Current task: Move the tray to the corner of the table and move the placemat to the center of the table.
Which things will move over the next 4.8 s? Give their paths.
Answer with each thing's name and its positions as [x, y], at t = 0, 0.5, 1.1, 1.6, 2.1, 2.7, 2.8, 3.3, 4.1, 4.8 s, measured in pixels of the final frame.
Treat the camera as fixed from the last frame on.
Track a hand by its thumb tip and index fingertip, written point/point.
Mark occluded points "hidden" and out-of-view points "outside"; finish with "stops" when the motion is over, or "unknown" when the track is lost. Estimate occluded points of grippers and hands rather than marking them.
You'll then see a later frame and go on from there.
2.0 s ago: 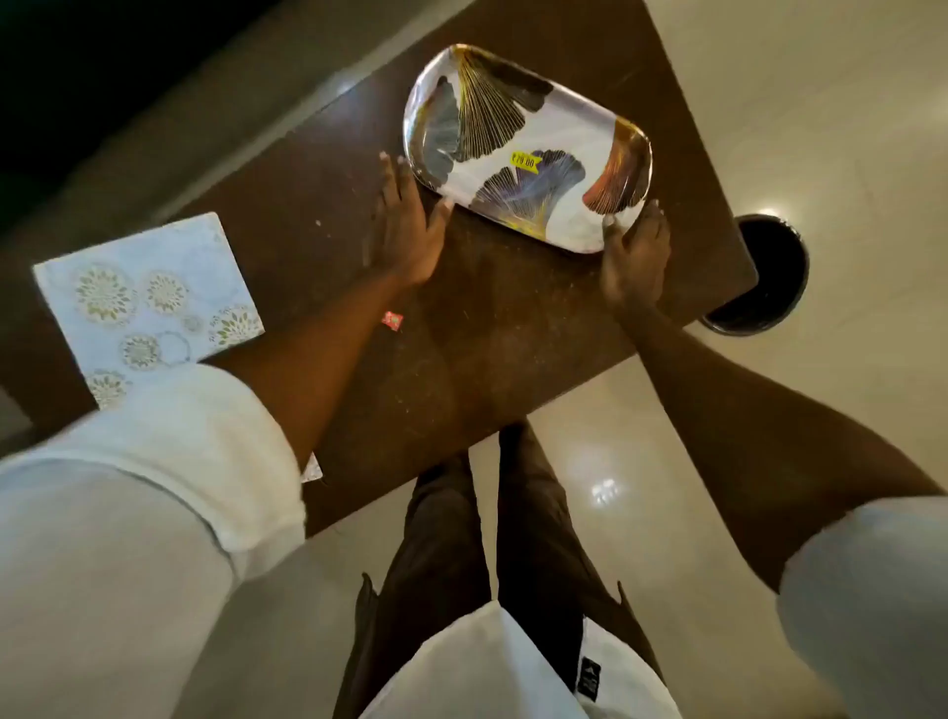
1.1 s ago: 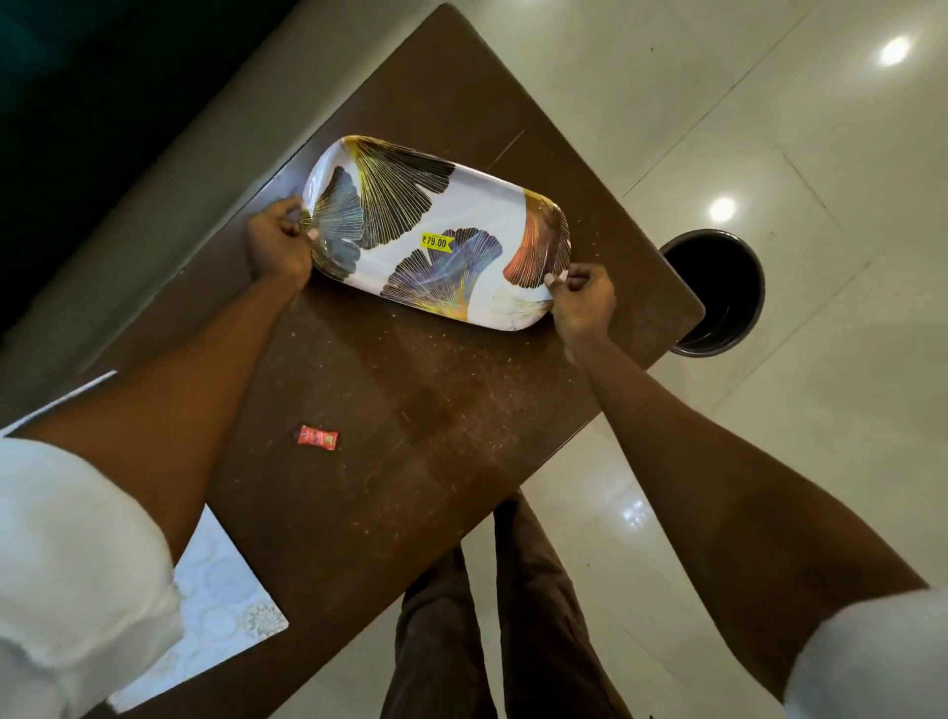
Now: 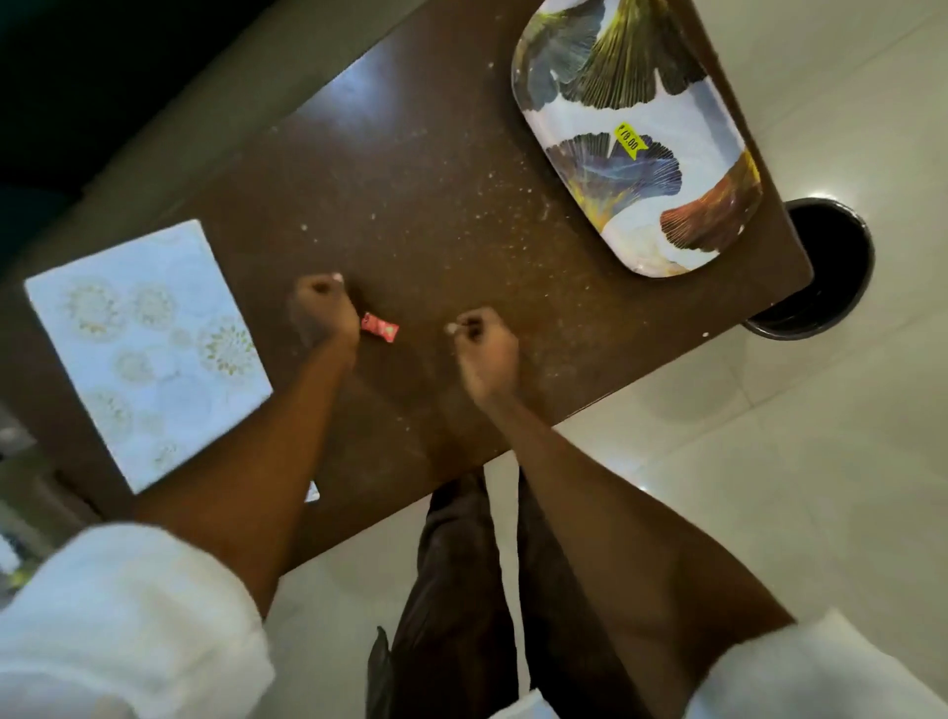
white placemat with gold circles: [160, 368] [160, 368] [160, 368] [160, 368] [182, 391] [256, 359] [274, 353] [319, 328] [328, 329] [332, 333]
small red wrapped candy: [379, 328] [418, 313] [654, 300] [645, 305] stops
left hand: [338, 280]/[338, 285] [421, 314]/[417, 312] [643, 311]/[636, 302] [294, 380]/[277, 379] [252, 431]/[205, 477] [275, 449]/[192, 413] [280, 446]/[199, 401] [315, 427]/[237, 373] [315, 427]/[240, 373] [307, 410]/[240, 370]
right hand: [455, 330]/[461, 324] [434, 323]/[439, 316] [656, 313]/[663, 312] [440, 327]/[456, 324] [214, 382]/[188, 327] [332, 401]/[336, 343] [353, 407]/[361, 351] [369, 355]/[380, 259] [387, 365]/[395, 264] [398, 286]/[420, 278]

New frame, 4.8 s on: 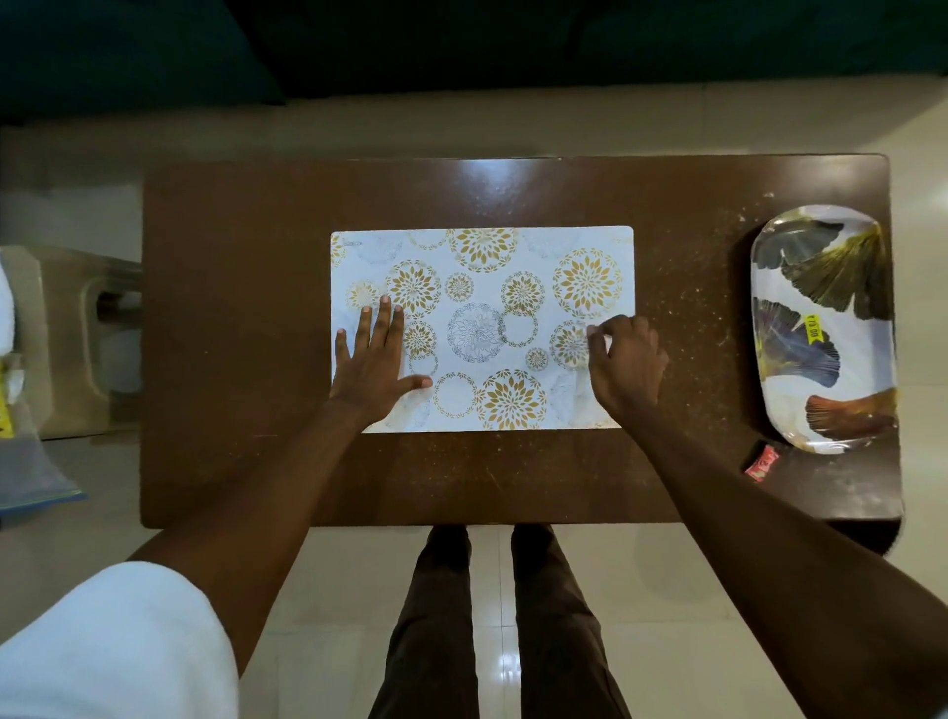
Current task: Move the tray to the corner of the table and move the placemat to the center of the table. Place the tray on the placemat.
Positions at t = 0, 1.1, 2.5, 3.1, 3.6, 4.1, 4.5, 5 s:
leaf-patterned tray: [824, 328] [824, 327] [484, 329] [476, 325] [476, 324] [479, 324] [476, 324] [347, 337]
left hand: [432, 378]/[397, 309] [824, 233]/[812, 195] [364, 312]/[356, 318] [369, 322]/[354, 307] [368, 323]/[352, 306] [369, 326]/[353, 310] [365, 318]/[343, 304] outside
right hand: [597, 323]/[604, 329] [864, 439]/[852, 460] [596, 318]/[601, 295] [587, 325]/[594, 297] [583, 325]/[593, 299] [587, 325]/[597, 295] [580, 311]/[606, 282] [276, 103]/[300, 22]

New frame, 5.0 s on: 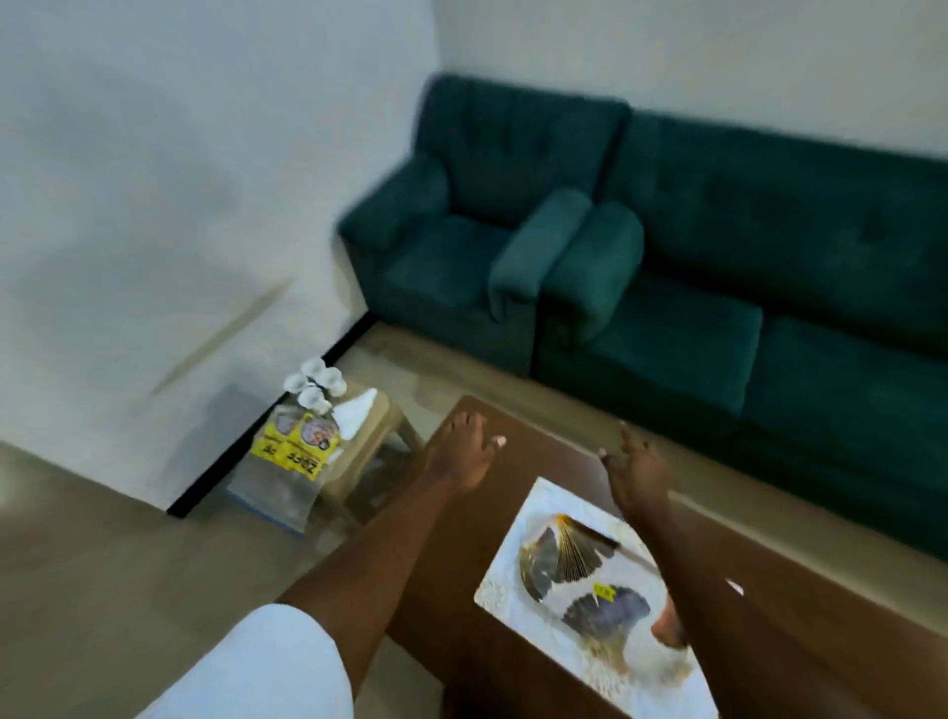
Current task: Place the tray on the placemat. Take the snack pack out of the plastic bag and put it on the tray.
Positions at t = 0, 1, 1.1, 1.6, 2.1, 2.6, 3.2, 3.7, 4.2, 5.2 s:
clear zip bag with blue seal: [287, 464] [287, 464] [287, 464] [287, 464] [287, 464] [274, 457] [226, 421] [288, 355] [573, 395] [910, 477]
yellow ZOFF snack pack: [277, 436] [277, 436] [277, 436] [277, 436] [277, 436] [258, 432] [199, 395] [267, 392] [555, 430] [861, 466]
yellow ZOFF snack pack: [310, 446] [310, 446] [310, 446] [310, 446] [310, 446] [297, 441] [288, 426] [275, 406] [569, 457] [865, 533]
left hand: [501, 435]/[481, 422] outside [5, 349]/[8, 350] [180, 427]/[172, 438] [249, 488]/[262, 508] [250, 508]/[255, 502] [220, 404]/[224, 408] [281, 316]/[271, 318] [547, 336]/[535, 327] [907, 332]/[901, 330]
right hand: [604, 456]/[622, 432] [122, 291]/[142, 248] [137, 302]/[159, 263] [233, 385]/[249, 372] [255, 493]/[265, 478] [249, 504]/[256, 497] [221, 419]/[224, 422] [299, 322]/[301, 330] [619, 355]/[618, 364] outside

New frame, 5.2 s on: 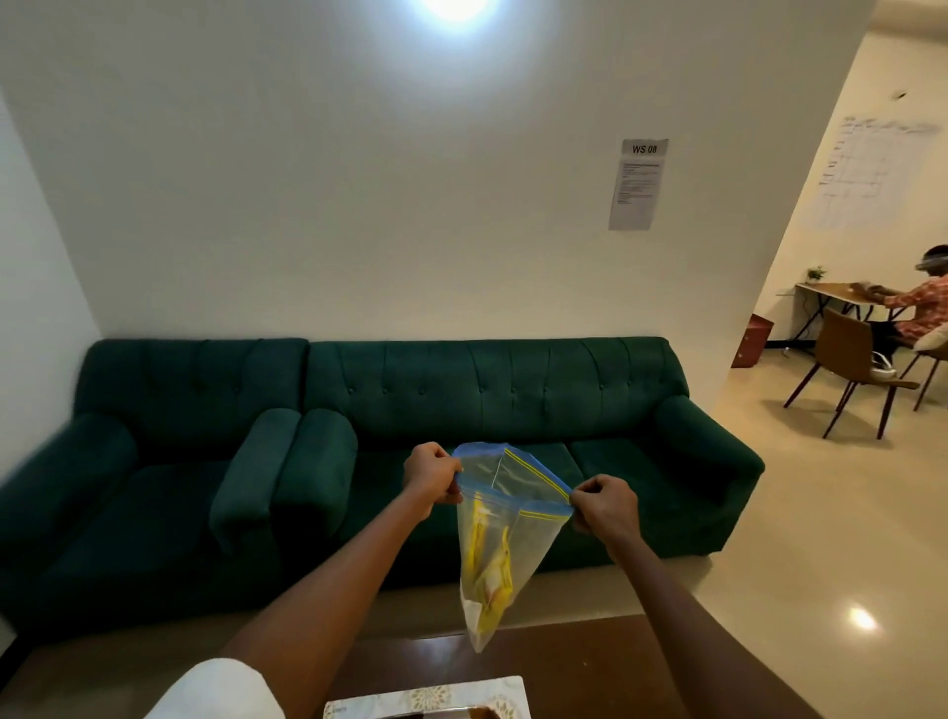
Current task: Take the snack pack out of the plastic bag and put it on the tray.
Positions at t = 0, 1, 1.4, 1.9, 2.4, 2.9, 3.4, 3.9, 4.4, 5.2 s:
clear zip bag with blue seal: [501, 534] [479, 558] [476, 562] [473, 577] [438, 600] [296, 644] outside outside outside outside
yellow ZOFF snack pack: [476, 541] [457, 593] [461, 511] [499, 506] [468, 449] [418, 604] outside outside stops
yellow ZOFF snack pack: [496, 578] [466, 608] [472, 546] [494, 533] [460, 482] [401, 618] outside outside stops
left hand: [454, 466]/[450, 466] [453, 499]/[447, 502] [437, 527]/[433, 528] [462, 552]/[456, 554] [385, 578]/[378, 580] [236, 653]/[223, 657] outside outside outside outside
right hand: [576, 505]/[579, 505] [476, 520]/[471, 529] [476, 521]/[475, 528] [502, 504]/[507, 502] [479, 457]/[476, 452] [410, 611]/[409, 610] outside outside outside outside

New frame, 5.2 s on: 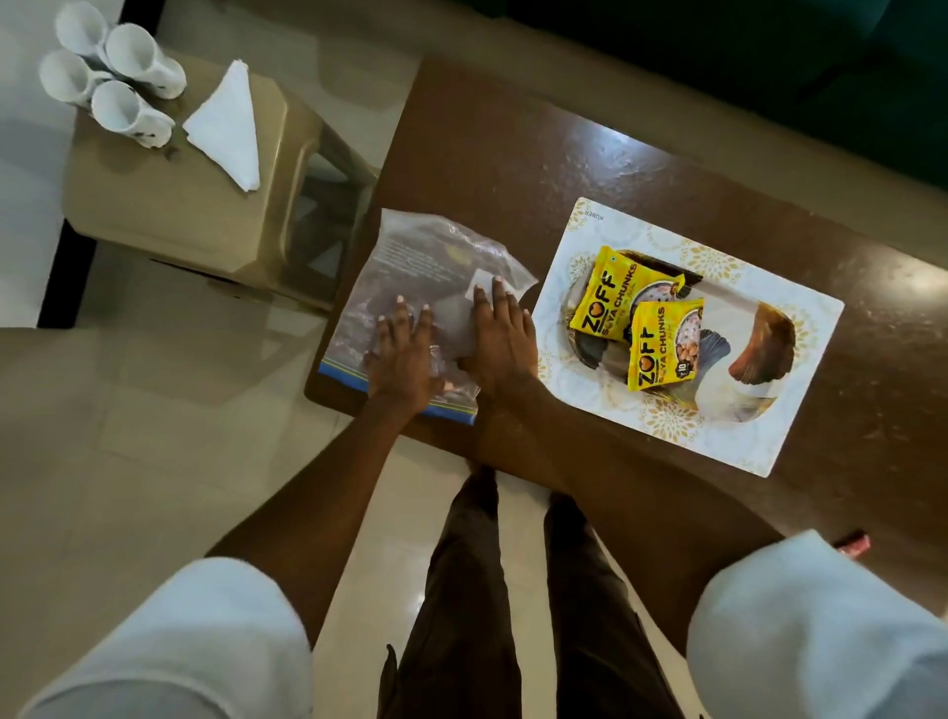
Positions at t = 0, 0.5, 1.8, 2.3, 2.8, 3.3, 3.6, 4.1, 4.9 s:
yellow ZOFF snack pack: [625, 295] [625, 295] [625, 295] [636, 301] [641, 282] [662, 282] stops
yellow ZOFF snack pack: [665, 344] [665, 344] [721, 370] [726, 373] [726, 373] [726, 373] [723, 373] [613, 343] [617, 352]
left hand: [456, 382]/[425, 306] [469, 381]/[426, 302] [698, 365]/[678, 359] [602, 282]/[590, 275] [599, 261]/[589, 260] [648, 311]/[639, 322] [707, 371]/[699, 380] [591, 335]/[584, 333] [581, 340]/[582, 310]
right hand: [455, 357]/[483, 288] [488, 345]/[496, 274] [747, 373]/[777, 378] [660, 309]/[663, 311] [664, 290]/[673, 288] [784, 359]/[780, 364] [755, 380]/[757, 387] [646, 350]/[644, 358] [650, 359]/[657, 353]

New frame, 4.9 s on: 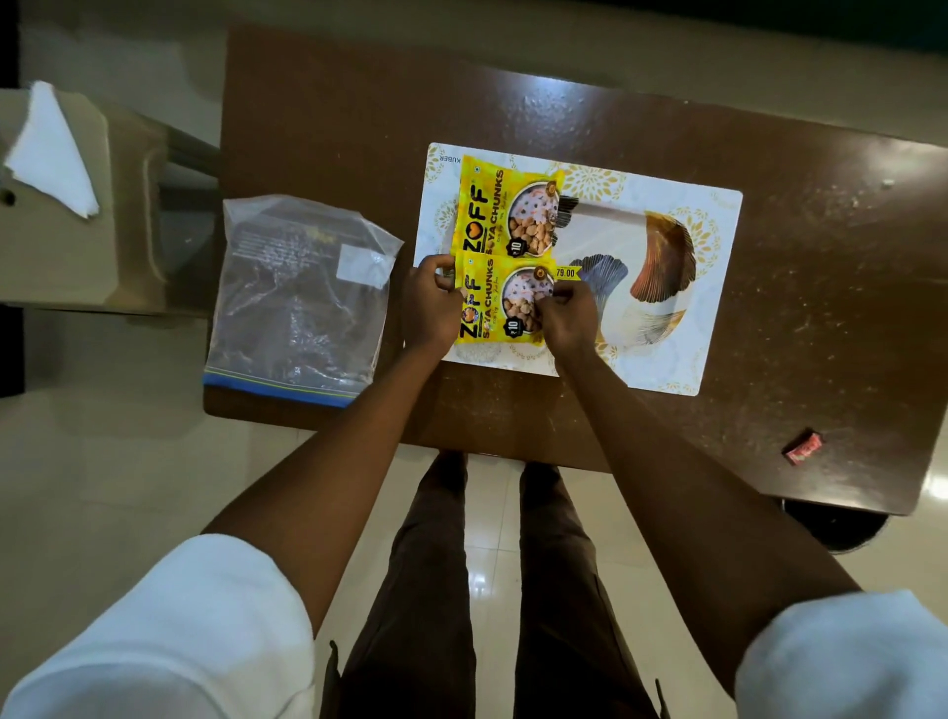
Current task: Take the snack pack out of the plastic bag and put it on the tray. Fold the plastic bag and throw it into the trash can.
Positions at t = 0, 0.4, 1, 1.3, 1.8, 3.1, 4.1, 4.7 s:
clear zip bag with blue seal: [301, 299] [301, 299] [301, 299] [301, 299] [301, 299] outside hidden hidden
left hand: [457, 295]/[453, 263] [432, 286]/[445, 259] [430, 278]/[438, 257] [423, 283]/[423, 263] [258, 330]/[238, 323] outside unknown
right hand: [543, 299]/[552, 291] [533, 298]/[545, 291] [545, 308]/[544, 293] [563, 293]/[564, 290] [379, 349]/[392, 363] outside unknown

